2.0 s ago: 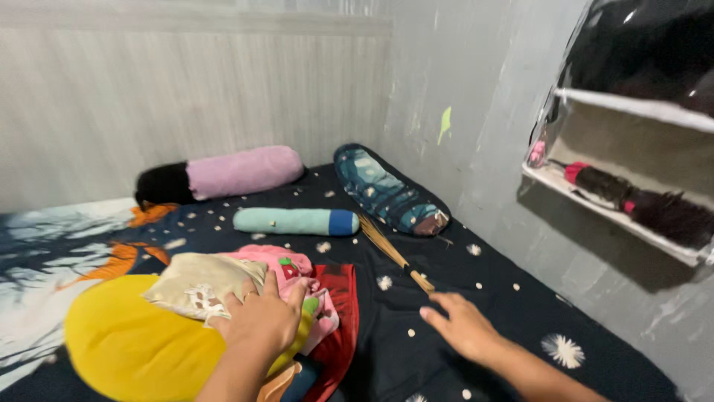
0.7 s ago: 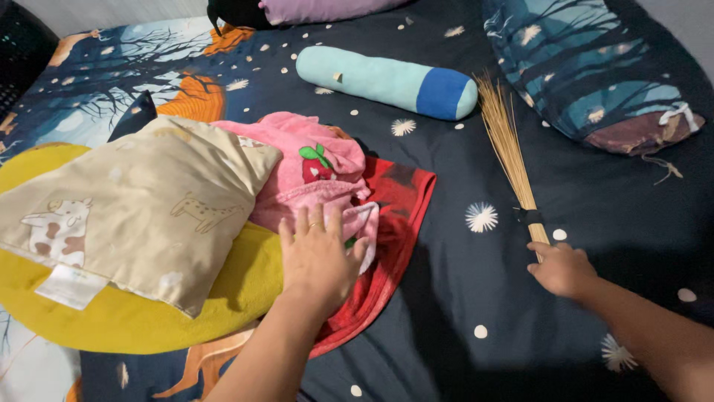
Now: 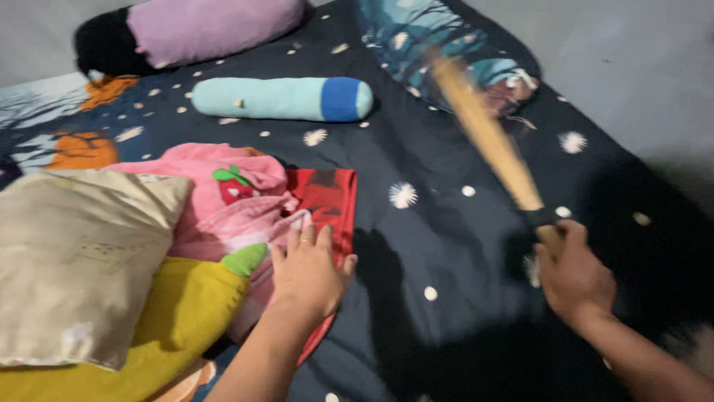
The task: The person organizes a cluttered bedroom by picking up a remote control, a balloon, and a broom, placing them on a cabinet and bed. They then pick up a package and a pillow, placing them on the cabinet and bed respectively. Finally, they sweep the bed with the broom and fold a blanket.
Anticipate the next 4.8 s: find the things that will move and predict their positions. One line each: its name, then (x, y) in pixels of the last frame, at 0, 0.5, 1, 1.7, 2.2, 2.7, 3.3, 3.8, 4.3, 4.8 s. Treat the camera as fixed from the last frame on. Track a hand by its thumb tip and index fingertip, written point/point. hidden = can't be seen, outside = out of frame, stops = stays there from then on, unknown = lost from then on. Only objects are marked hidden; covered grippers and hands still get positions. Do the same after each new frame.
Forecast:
straw hand broom: (502, 159) (440, 231) (436, 348) outside outside outside outside outside outside (529, 332)
left hand: (356, 259)/(327, 223) (375, 354)/(339, 309) outside outside outside outside outside outside outside outside
right hand: (543, 245)/(568, 230) (527, 315)/(523, 288) outside outside outside outside outside outside outside outside

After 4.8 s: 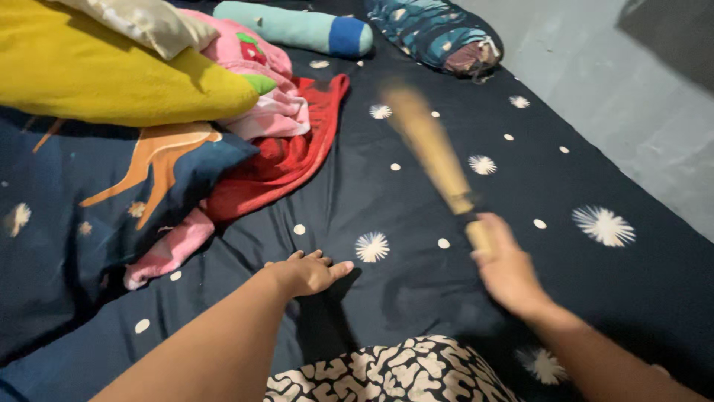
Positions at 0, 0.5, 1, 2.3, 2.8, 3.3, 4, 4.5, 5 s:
straw hand broom: (444, 170) (453, 114) (387, 113) (519, 200) (349, 294) (569, 307) (625, 300) (504, 216) (482, 206)
left hand: (351, 266)/(327, 259) (351, 249)/(324, 262) (353, 250)/(321, 272) (343, 255)/(316, 243) (339, 265)/(319, 250) (340, 265)/(322, 252) (373, 261)/(349, 238) (385, 253)/(361, 232) (389, 251)/(364, 228)
right hand: (480, 254)/(487, 216) (485, 187)/(499, 163) (456, 176)/(447, 153) (492, 261)/(506, 238) (392, 319)/(400, 287) (511, 345)/(537, 345) (560, 326)/(590, 302) (555, 274)/(550, 256) (533, 268)/(532, 245)

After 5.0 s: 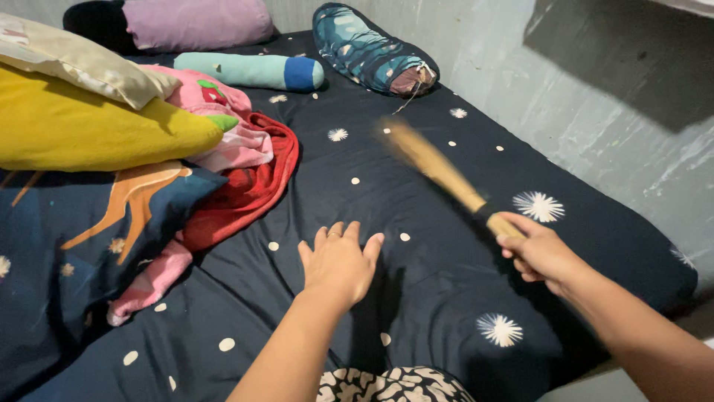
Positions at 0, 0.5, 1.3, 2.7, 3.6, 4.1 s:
straw hand broom: (452, 181) (409, 152) (442, 106) outside stops
navy patterned pillow: (61, 251) (61, 251) (61, 251) (61, 251) (7, 264) (73, 330)
yellow plush cushion: (67, 128) (67, 128) (67, 128) (67, 128) (31, 73) (76, 145)
small beige pillow: (78, 61) (78, 61) (78, 61) (78, 61) outside outside
left hand: (378, 238)/(352, 223) (366, 224)/(341, 214) (309, 213)/(281, 209) outside outside outside
right hand: (509, 241)/(504, 221) (475, 205)/(470, 186) (453, 156)/(453, 151) (153, 242)/(165, 247) (180, 179)/(167, 179) (310, 230)/(295, 218)

